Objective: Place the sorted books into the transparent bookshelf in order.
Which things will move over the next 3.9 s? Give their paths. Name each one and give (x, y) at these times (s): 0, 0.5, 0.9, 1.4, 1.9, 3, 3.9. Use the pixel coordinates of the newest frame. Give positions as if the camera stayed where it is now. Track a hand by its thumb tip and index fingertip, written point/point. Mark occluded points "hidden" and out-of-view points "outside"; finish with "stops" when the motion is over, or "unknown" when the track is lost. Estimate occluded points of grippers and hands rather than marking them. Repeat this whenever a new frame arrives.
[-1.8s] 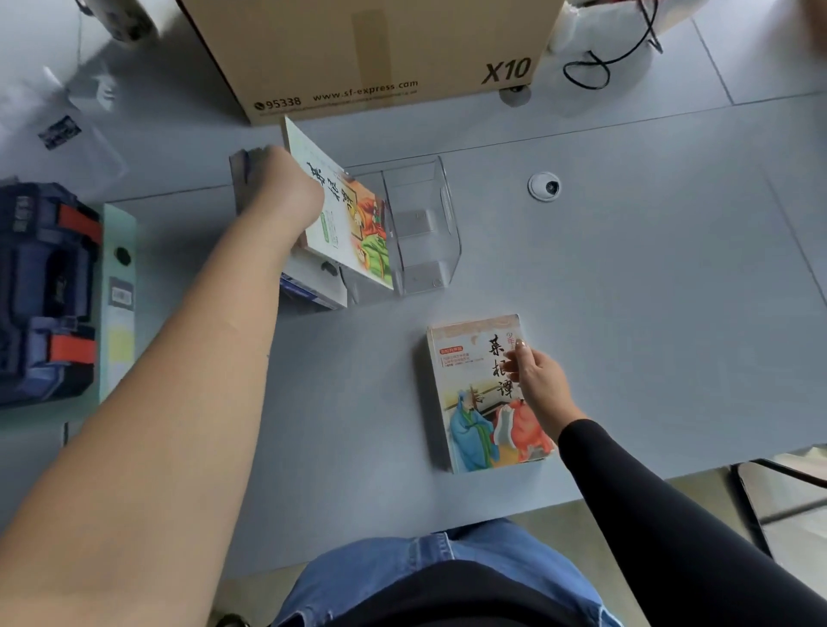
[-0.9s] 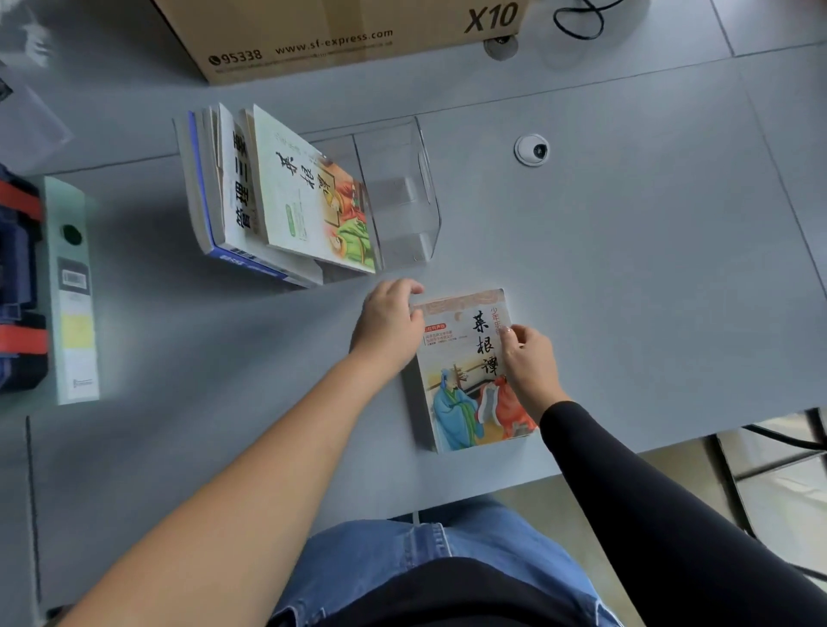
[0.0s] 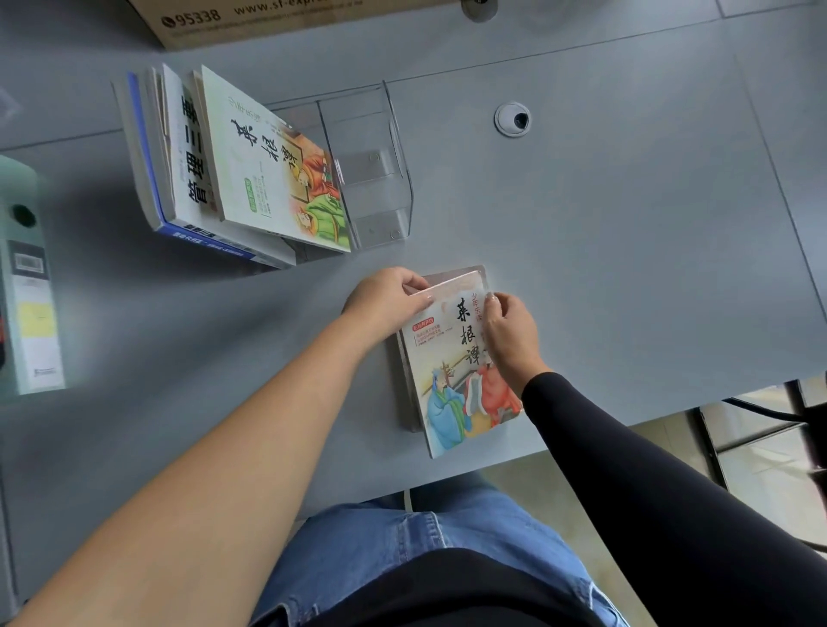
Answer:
book with blue-robed figure and peach cover: (459, 362) (425, 371) (323, 302) (248, 159) (195, 139) (255, 148) (255, 148)
left hand: (434, 293)/(429, 287) (400, 334)/(408, 322) (284, 287)/(285, 243) (173, 136)/(164, 98) (107, 100)/(86, 51) (314, 158)/(318, 120) (439, 300)/(389, 279)
right hand: (491, 294)/(476, 311) (481, 296)/(471, 316) (474, 291)/(461, 311) (461, 287)/(448, 303) (474, 291)/(463, 312) (471, 309)/(470, 309) (493, 304)/(507, 293)

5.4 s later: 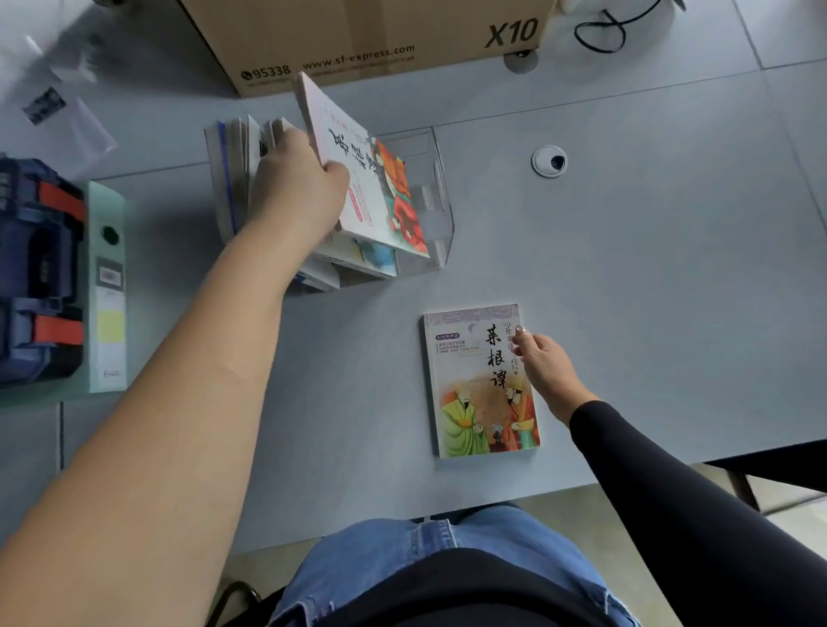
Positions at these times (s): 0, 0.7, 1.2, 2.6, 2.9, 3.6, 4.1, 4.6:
book with red-robed figure and pink cover: (364, 181) (395, 204) (361, 198) stops
book with purple-trimmed cover: (481, 381) (481, 381) (481, 381) (419, 350) (394, 252) (403, 182) (409, 203) (400, 197)
left hand: (323, 156)/(308, 149) (358, 181)/(339, 175) (412, 329)/(411, 303) (386, 313)/(390, 328) (348, 219)/(353, 226) (372, 158)/(333, 131) (388, 163)/(344, 119) (370, 103)/(346, 83)
right hand: (520, 325)/(512, 349) (506, 322)/(499, 342) (515, 327)/(518, 332) (502, 325)/(489, 337) (492, 326)/(477, 337) (486, 323)/(474, 334) (468, 297)/(458, 305) (448, 257)/(419, 265)

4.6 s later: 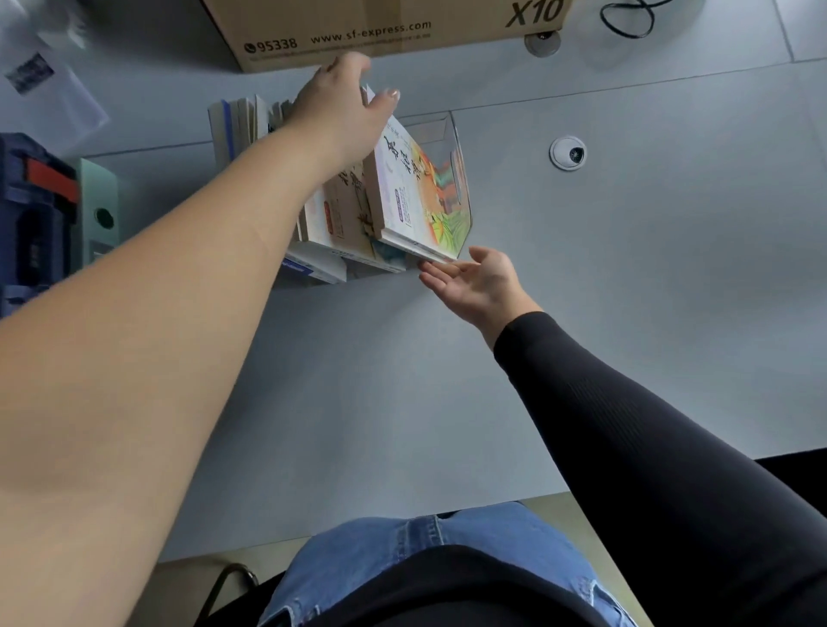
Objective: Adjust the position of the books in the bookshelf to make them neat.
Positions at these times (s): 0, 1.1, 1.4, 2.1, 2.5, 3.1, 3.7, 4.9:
book with purple-trimmed cover: (416, 187) (441, 173) stops
transparent bookshelf: (446, 155) (438, 188) (438, 189) (436, 193) (432, 184) (428, 183) (432, 184) (514, 200)
white book with bold black title: (317, 256) (317, 256) (317, 256) (317, 256) (317, 256) (317, 256) (317, 256) (358, 210)
blue-spined book: (226, 132) (226, 132) (226, 132) (226, 132) (226, 132) (226, 132) (226, 132) (322, 193)
left hand: (390, 84)/(363, 60) (322, 284)/(303, 277) (318, 274)/(299, 268) (320, 275)/(302, 256) (321, 275)/(302, 251) (309, 248)/(298, 247) (315, 265)/(308, 250) (330, 236)/(291, 205)
right hand: (464, 253)/(431, 259) (427, 260)/(443, 242) (421, 253)/(454, 244) (348, 281)/(340, 273) (353, 263)/(336, 260) (445, 239)/(460, 226) (464, 217)/(450, 220) (532, 240)/(514, 239)

